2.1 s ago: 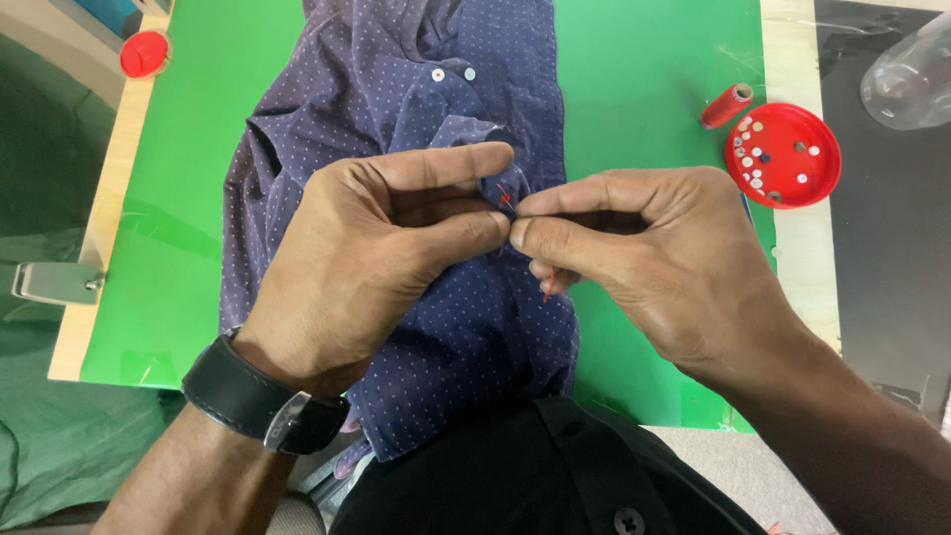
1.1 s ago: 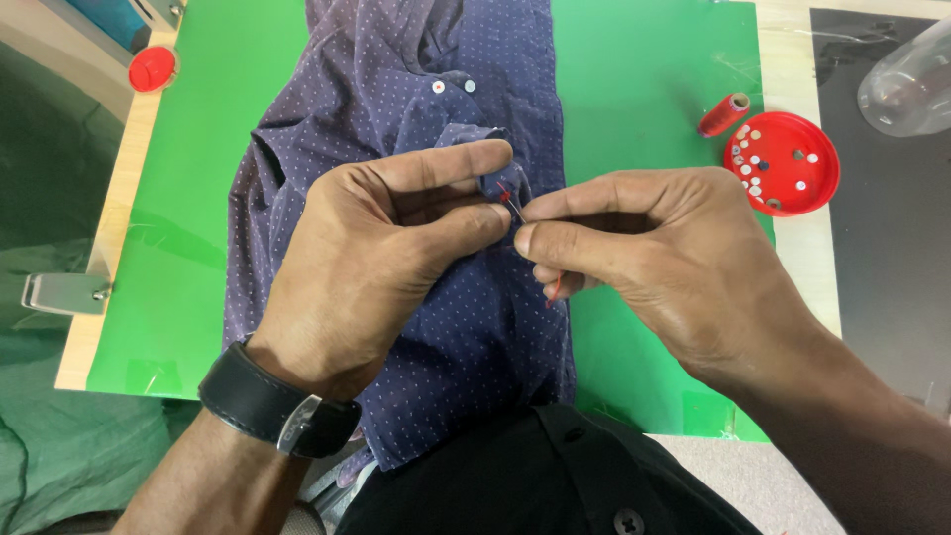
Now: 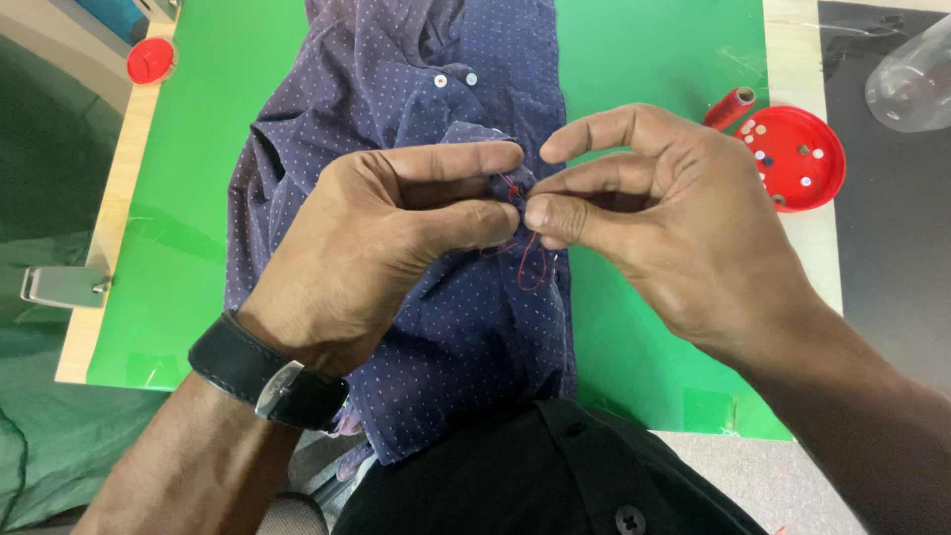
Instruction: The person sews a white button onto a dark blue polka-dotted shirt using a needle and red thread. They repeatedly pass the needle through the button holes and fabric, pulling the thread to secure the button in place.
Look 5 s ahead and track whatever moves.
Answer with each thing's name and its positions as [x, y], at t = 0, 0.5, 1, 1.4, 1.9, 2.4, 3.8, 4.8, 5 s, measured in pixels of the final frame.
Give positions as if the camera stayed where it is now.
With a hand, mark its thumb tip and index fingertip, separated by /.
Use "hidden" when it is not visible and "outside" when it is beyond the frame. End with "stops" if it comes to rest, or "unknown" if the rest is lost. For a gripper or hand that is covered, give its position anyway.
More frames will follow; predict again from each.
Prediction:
sewing needle: [522, 207] [492, 185] [484, 200] [489, 184] [504, 206] hidden [538, 230] [541, 241] [508, 209]
length of red thread: [530, 265] [527, 258] [529, 260] [534, 266] [517, 277] [500, 275] [490, 196] [498, 222] [506, 181]
left hand: [499, 224]/[510, 159] [505, 220]/[518, 164] [495, 239]/[507, 167] [491, 226]/[498, 143] [485, 238]/[501, 173] [491, 255]/[513, 190] [460, 192]/[463, 118] [476, 191]/[469, 122] [478, 192]/[470, 122]
right hand: [544, 208]/[550, 165] [508, 201]/[501, 187] [498, 203]/[491, 192] [529, 210]/[508, 184] [523, 234]/[498, 186] [504, 226]/[484, 233] [567, 183]/[534, 190] [552, 211]/[525, 201] [527, 230]/[515, 182]

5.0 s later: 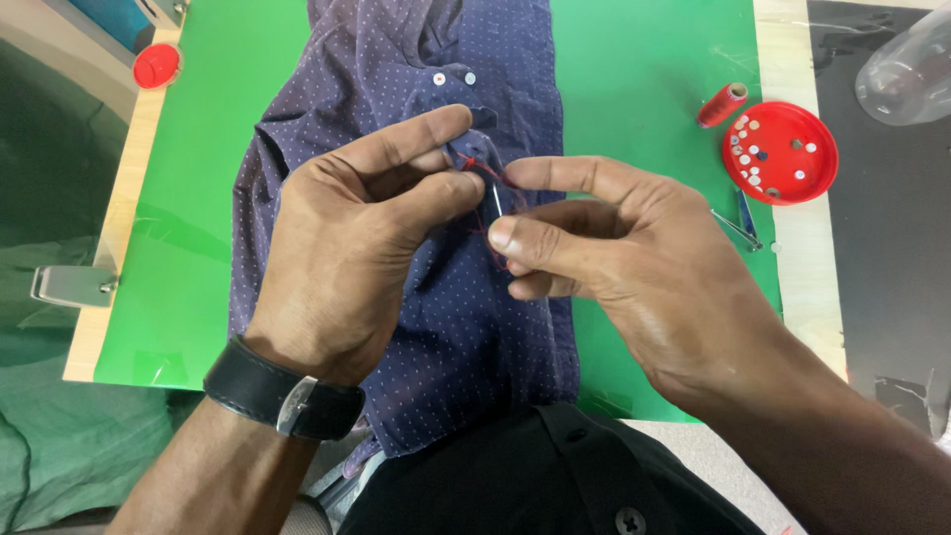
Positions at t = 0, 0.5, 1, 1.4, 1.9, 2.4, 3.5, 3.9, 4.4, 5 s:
sewing needle: [498, 207] [503, 201] [507, 200] [516, 194] [568, 125] [658, 52] [588, 146] [543, 161] [496, 176] [506, 192]
length of red thread: [495, 178] [492, 173] [495, 175] [494, 188] [507, 189] [513, 165] [504, 197] [534, 132] [478, 166] [495, 166]
left hand: [466, 189]/[458, 121] [471, 191]/[466, 121] [478, 199]/[470, 129] [467, 216]/[463, 144] [463, 213]/[457, 145] [465, 217]/[455, 140] [458, 196]/[441, 127] [459, 200]/[446, 131] [477, 197]/[451, 123] [485, 191]/[454, 117]
right hand: [516, 226]/[504, 179] [518, 218]/[509, 179] [524, 216]/[506, 187] [533, 196]/[506, 172] [594, 125]/[570, 111] [664, 72]/[632, 62] [612, 150]/[587, 135] outside/[708, 31] [516, 204]/[510, 170] [520, 206]/[511, 162]

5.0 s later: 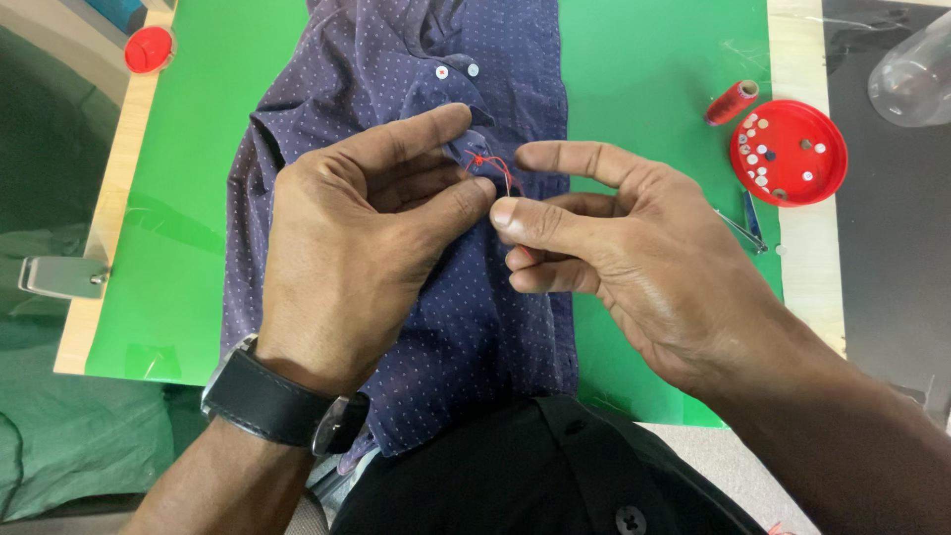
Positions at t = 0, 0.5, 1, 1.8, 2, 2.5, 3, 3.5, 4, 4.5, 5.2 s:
sewing needle: [508, 192] [515, 193] [507, 205] [504, 204] [501, 202] [498, 195] [530, 176] [560, 142] [588, 110] hidden hidden
length of red thread: [498, 165] [497, 166] [495, 170] [492, 171] [491, 171] [497, 170] [499, 160] [516, 169] [528, 180] [490, 170] [495, 167]
left hand: [488, 190]/[456, 114] [481, 193]/[451, 115] [479, 190]/[453, 114] [480, 189]/[453, 117] [482, 190]/[451, 118] [486, 190]/[458, 116] [485, 195]/[458, 115] [469, 195]/[448, 115] [470, 199]/[457, 114] [425, 145]/[441, 120] [456, 166]/[455, 121]
right hand: [523, 206]/[513, 160] [522, 209]/[519, 165] [518, 220]/[515, 180] [515, 223]/[516, 171] [511, 224]/[514, 165] [510, 213]/[516, 159] [555, 150]/[525, 142] [684, 39]/[664, 76] [590, 131]/[614, 74] [522, 193]/[522, 183] [529, 179]/[523, 154]

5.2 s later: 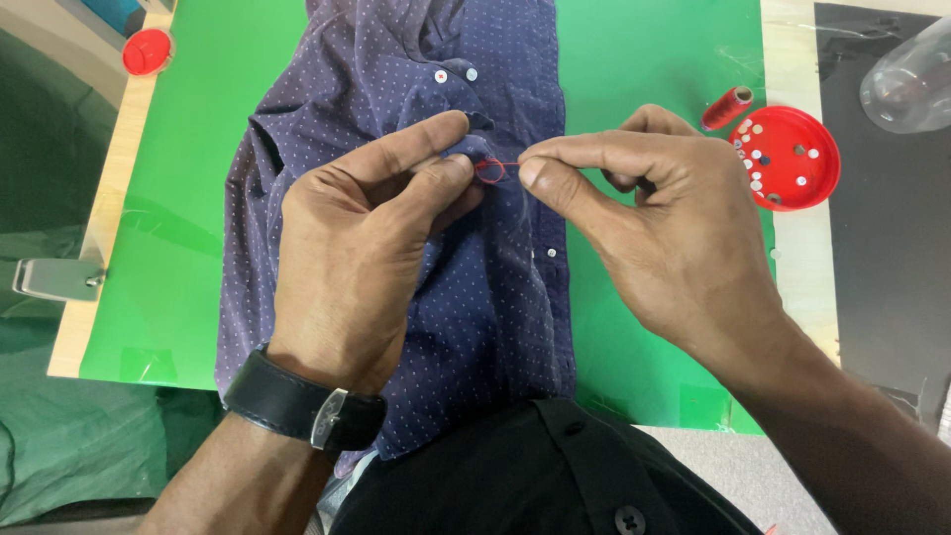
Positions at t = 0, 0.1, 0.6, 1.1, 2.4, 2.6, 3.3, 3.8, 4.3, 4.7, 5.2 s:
length of red thread: [496, 168] [497, 168] [516, 160] [504, 181] [532, 157] [522, 156] [536, 165] [539, 172] [550, 171] [551, 187] [564, 172]
left hand: [458, 167]/[457, 122] [460, 165]/[459, 118] [478, 179]/[476, 120] [481, 186]/[469, 121] [499, 174]/[496, 111] [482, 162]/[476, 102] [508, 174]/[496, 111] [529, 172]/[511, 102] [536, 178]/[523, 107] [524, 180]/[515, 115] [528, 170]/[514, 108]
right hand: [529, 180]/[523, 156] [535, 180]/[533, 159] [550, 170]/[543, 159] [542, 209]/[534, 189] [556, 143]/[553, 133] [554, 173]/[552, 159] [560, 178]/[563, 148] [551, 195]/[565, 173] [564, 188]/[580, 178] [572, 213]/[582, 207] [575, 201]/[586, 169]

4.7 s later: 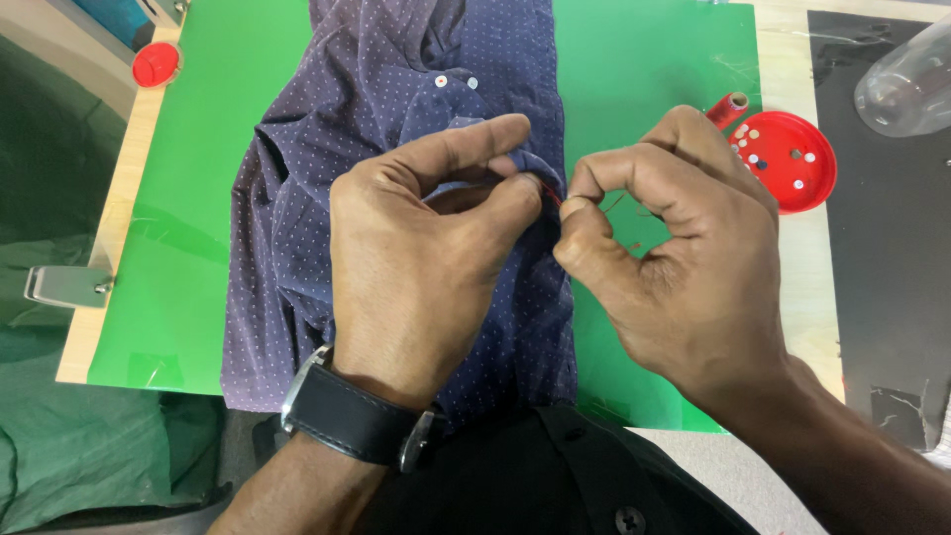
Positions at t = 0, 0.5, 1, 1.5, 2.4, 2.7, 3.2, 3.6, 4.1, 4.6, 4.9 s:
length of red thread: [553, 195] [566, 179] [552, 186] [523, 191] [560, 183] [526, 198] [506, 174] [504, 171] [492, 172] [513, 175] [517, 183]
left hand: [526, 188]/[517, 125] [531, 179]/[516, 118] [526, 184]/[516, 121] [495, 176]/[487, 119] [533, 198]/[530, 180] [502, 186]/[495, 155] [502, 184]/[497, 142] [501, 183]/[492, 141] [493, 187]/[484, 150] [509, 185]/[505, 153] [515, 193]/[522, 170]
right hand: [574, 219]/[584, 214] [576, 208]/[588, 177] [548, 195]/[564, 173] [551, 228]/[553, 228] [606, 169]/[589, 175] [603, 212]/[593, 146] [551, 208]/[555, 145] [529, 194]/[524, 175] [568, 148]/[549, 163] [530, 193]/[532, 185] [530, 192]/[522, 186]

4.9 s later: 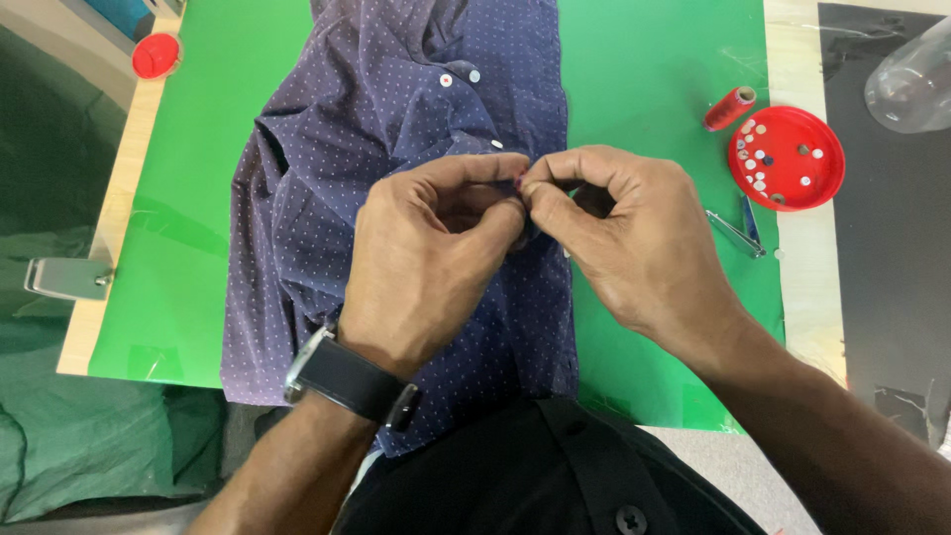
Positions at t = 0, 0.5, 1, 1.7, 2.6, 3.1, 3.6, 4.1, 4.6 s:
length of red thread: [519, 183] [501, 186] [531, 170] [519, 210] hidden hidden hidden [565, 177] hidden
left hand: [516, 193]/[524, 169] [481, 152]/[498, 173] [521, 184]/[510, 170] [498, 178]/[492, 150] [507, 189]/[505, 169] [526, 197]/[540, 172] [495, 189]/[491, 189] [493, 181]/[478, 188] [486, 178]/[471, 174]
right hand: [531, 192]/[523, 185] [523, 196]/[518, 192] [550, 168]/[534, 181] [535, 182]/[524, 185] [552, 156]/[551, 178] [570, 146]/[565, 170] [563, 161]/[551, 183] [578, 146]/[565, 160] [570, 148]/[551, 165]

